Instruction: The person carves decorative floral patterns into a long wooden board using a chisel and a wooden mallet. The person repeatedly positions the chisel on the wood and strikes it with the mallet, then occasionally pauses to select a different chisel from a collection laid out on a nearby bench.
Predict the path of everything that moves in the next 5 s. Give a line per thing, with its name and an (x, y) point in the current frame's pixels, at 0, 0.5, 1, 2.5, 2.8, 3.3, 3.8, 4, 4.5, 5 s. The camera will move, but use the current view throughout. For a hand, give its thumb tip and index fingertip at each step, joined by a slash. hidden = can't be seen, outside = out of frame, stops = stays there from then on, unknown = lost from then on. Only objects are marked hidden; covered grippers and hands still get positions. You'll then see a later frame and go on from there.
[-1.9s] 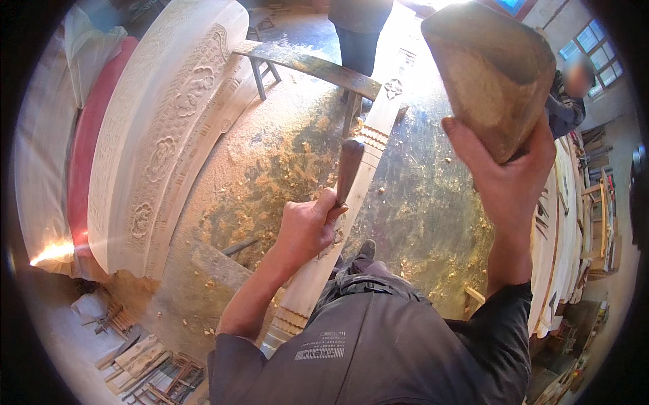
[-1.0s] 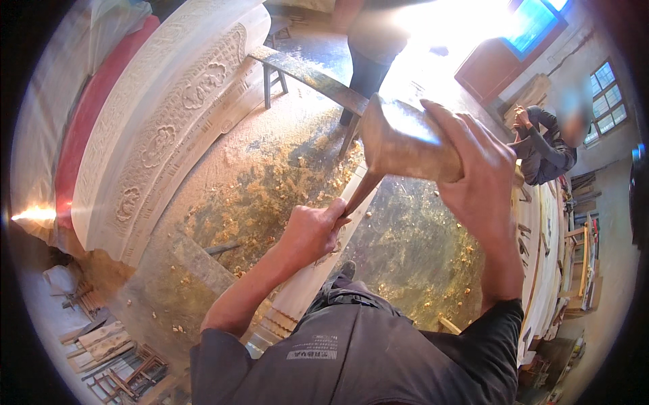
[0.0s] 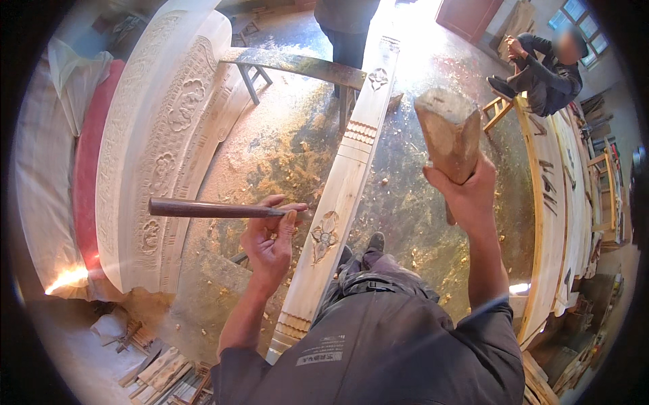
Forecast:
wood-handled chisel: (225, 211) (256, 187) (254, 223) (252, 202) (259, 193) (259, 188) (263, 192) (247, 225) (256, 215) (259, 212)
wooden mallet: (451, 142) (466, 165) (455, 146) (268, 108) (253, 80) (293, 77) (298, 26) outside (332, 62) (305, 68)
left hand: (291, 214)/(288, 206) (308, 207)/(294, 195) (311, 218)/(298, 217) (312, 212)/(298, 207) (318, 209)/(302, 195) (320, 207)/(305, 204) (323, 212)/(310, 207) (307, 218)/(294, 216) (318, 214)/(305, 211) (321, 212)/(308, 209)
right hand: (428, 169)/(441, 149) (444, 188)/(456, 175) (439, 173)/(449, 152) (334, 106)/(314, 72) (339, 105)/(319, 71) (366, 98)/(346, 64) (371, 79)/(350, 46) (383, 83)/(364, 49) (389, 95)/(369, 61) (370, 88)/(347, 55)

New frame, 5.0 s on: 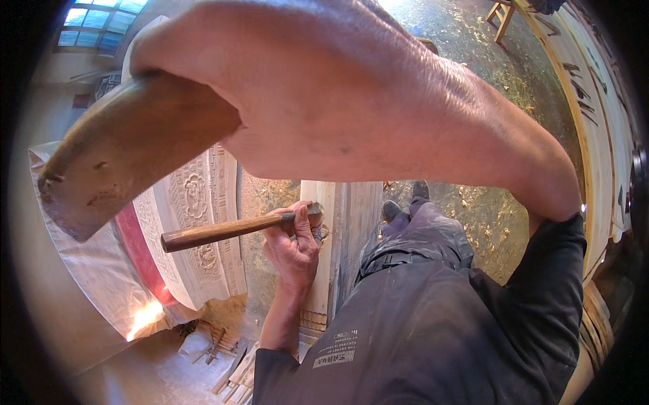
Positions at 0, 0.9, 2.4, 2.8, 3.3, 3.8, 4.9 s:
wood-handled chisel: (241, 228) (240, 230) (241, 215) (243, 211) (246, 203) (220, 227) (241, 217)
wooden mallet: (142, 142) (165, 110) (121, 148) (103, 54) (133, 120) (328, 16) (437, 164)
left hand: (305, 207)/(291, 207) (302, 209)/(290, 209) (310, 207)/(294, 205) (308, 206)/(293, 206) (308, 204)/(296, 203) (279, 212)/(273, 211) (291, 214)/(283, 211)
right hand: (233, 92)/(184, 80) (245, 68)/(192, 50) (211, 96)/(181, 99) (202, 93)/(178, 97) (188, 81)/(172, 85) (322, 67)/(319, 22) (427, 180)/(434, 171)

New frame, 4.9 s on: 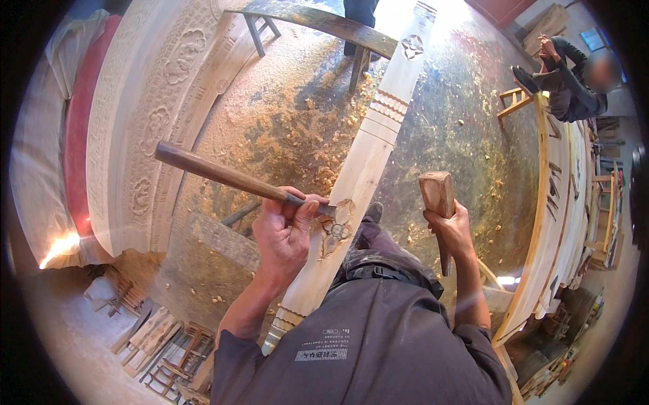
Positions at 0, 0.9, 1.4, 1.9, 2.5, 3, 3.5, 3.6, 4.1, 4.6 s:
wood-handled chisel: (246, 183) (220, 191) (234, 208) (257, 232) (261, 223) (278, 240) (233, 192) (238, 190) (240, 189) (256, 175)
wooden mallet: (439, 202) (129, 217) (436, 92) (177, 289) hidden (441, 87) (487, 143) (486, 147) (477, 158) (469, 160)
left hand: (312, 202)/(301, 196) (317, 215)/(306, 209) (274, 225)/(261, 182) (272, 194)/(282, 232) (255, 177)/(279, 218) (314, 210)/(313, 235) (241, 160)/(272, 208) (247, 158)/(276, 206) (255, 157)/(281, 206) (296, 151)/(300, 198)
right hand: (427, 213)/(432, 207) (332, 96)/(340, 17) (302, 230)/(305, 178) (277, 125)/(263, 115) (254, 65)/(214, 32) (451, 120)/(460, 38) (467, 168)/(478, 144) (466, 173)/(476, 152) (459, 184)/(468, 162) (453, 185)/(462, 162)

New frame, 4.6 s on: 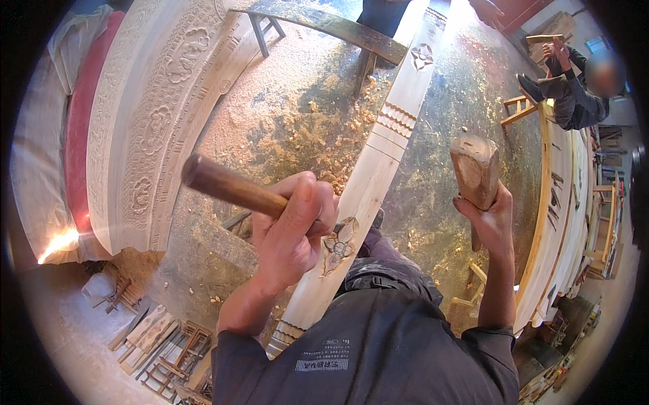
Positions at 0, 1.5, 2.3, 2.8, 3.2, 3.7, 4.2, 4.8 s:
wood-handled chisel: (259, 199) (349, 171) (453, 333) (420, 318) (420, 314) (422, 307) (419, 287) (414, 266)
wooden mallet: (476, 177) (431, 75) (504, 188) (491, 199) (485, 196) (484, 196) hidden (596, 245)
left hand: (302, 177)/(305, 222) (397, 163)/(371, 198) (452, 330)/(457, 312) (453, 329)/(416, 314) (453, 327)/(417, 311) (456, 316)/(420, 303) (453, 283)/(406, 284) (445, 258)/(407, 264)
right hand: (458, 202)/(468, 179) (488, 78)/(473, 28) (480, 200)/(487, 191) (470, 213)/(476, 205) (466, 211)/(470, 204) (464, 214)/(470, 207) unknown

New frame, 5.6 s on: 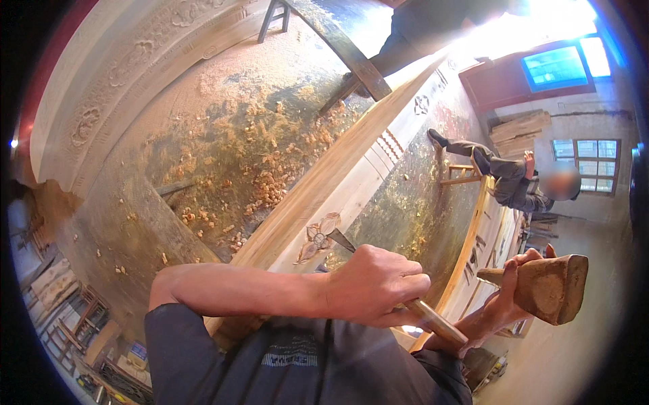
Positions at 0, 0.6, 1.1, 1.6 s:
wood-handled chisel: (404, 296) (423, 287) (423, 272) (431, 242)
wooden mallet: (544, 288) (531, 292) (531, 290) (537, 281)
left hand: (424, 322)/(405, 292) (432, 309)/(436, 281) (435, 294)/(431, 268) (453, 262)/(435, 241)
right hand: (514, 259)/(553, 255) (502, 266)/(528, 264) (500, 265)/(530, 262) (506, 259)/(536, 253)

